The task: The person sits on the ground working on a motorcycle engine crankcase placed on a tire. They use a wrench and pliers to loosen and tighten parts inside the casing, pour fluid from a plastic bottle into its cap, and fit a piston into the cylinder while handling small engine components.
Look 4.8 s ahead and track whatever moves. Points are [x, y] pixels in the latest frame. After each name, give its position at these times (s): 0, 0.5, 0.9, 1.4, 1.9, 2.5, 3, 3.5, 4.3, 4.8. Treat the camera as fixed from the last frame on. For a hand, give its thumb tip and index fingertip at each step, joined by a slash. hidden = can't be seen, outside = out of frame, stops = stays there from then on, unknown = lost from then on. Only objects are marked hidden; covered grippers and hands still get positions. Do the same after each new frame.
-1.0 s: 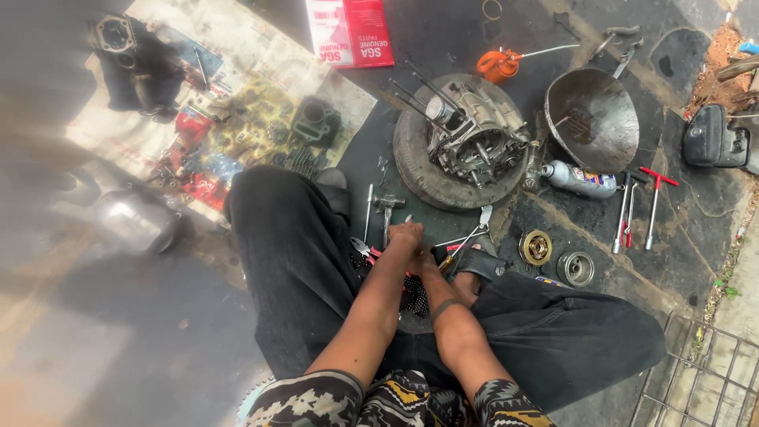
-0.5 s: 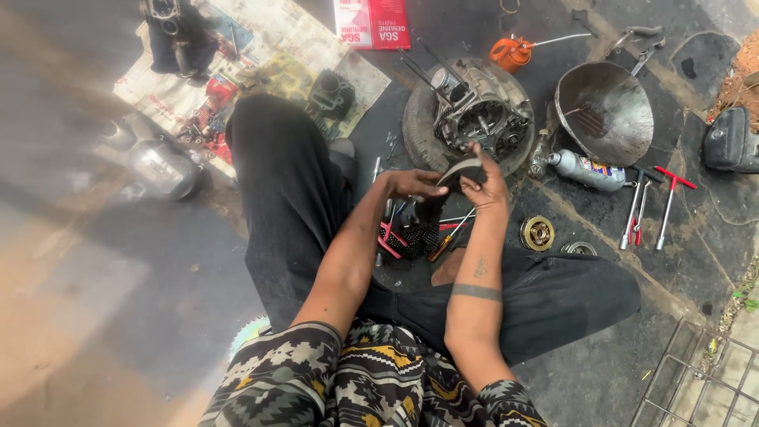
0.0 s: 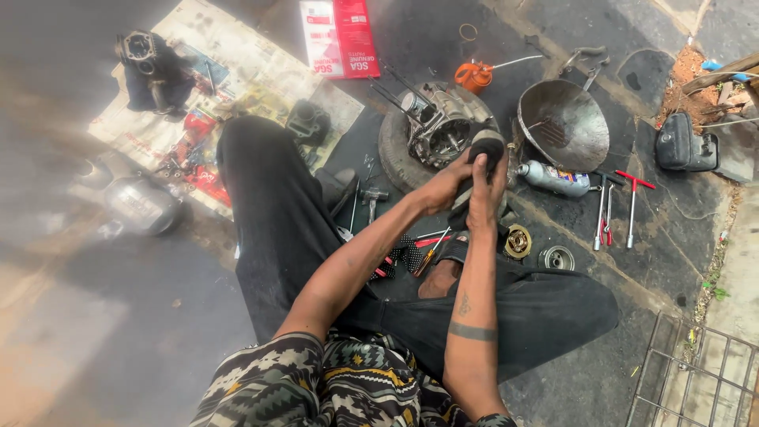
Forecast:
dark cloth rag with pale band: [484, 154] [457, 178] [404, 124] [417, 116] [408, 116] [423, 107] [424, 124] [423, 108] [431, 108] [425, 103]
left hand: [474, 161]/[485, 152] [439, 173]/[432, 163] [381, 136]/[383, 124] [422, 147]/[414, 131] [415, 142]/[412, 117] [432, 146]/[422, 110] [430, 135]/[419, 118] [434, 133]/[437, 128] [420, 105]/[418, 110] [433, 128]/[428, 101]
right hand: [507, 155]/[505, 144] [481, 160]/[479, 169] [428, 130]/[426, 119] [430, 108]/[430, 100] [414, 119]/[419, 104] [419, 126]/[432, 128] [420, 120]/[426, 119] [422, 134]/[433, 131] [435, 139]/[441, 121] [443, 124]/[436, 99]

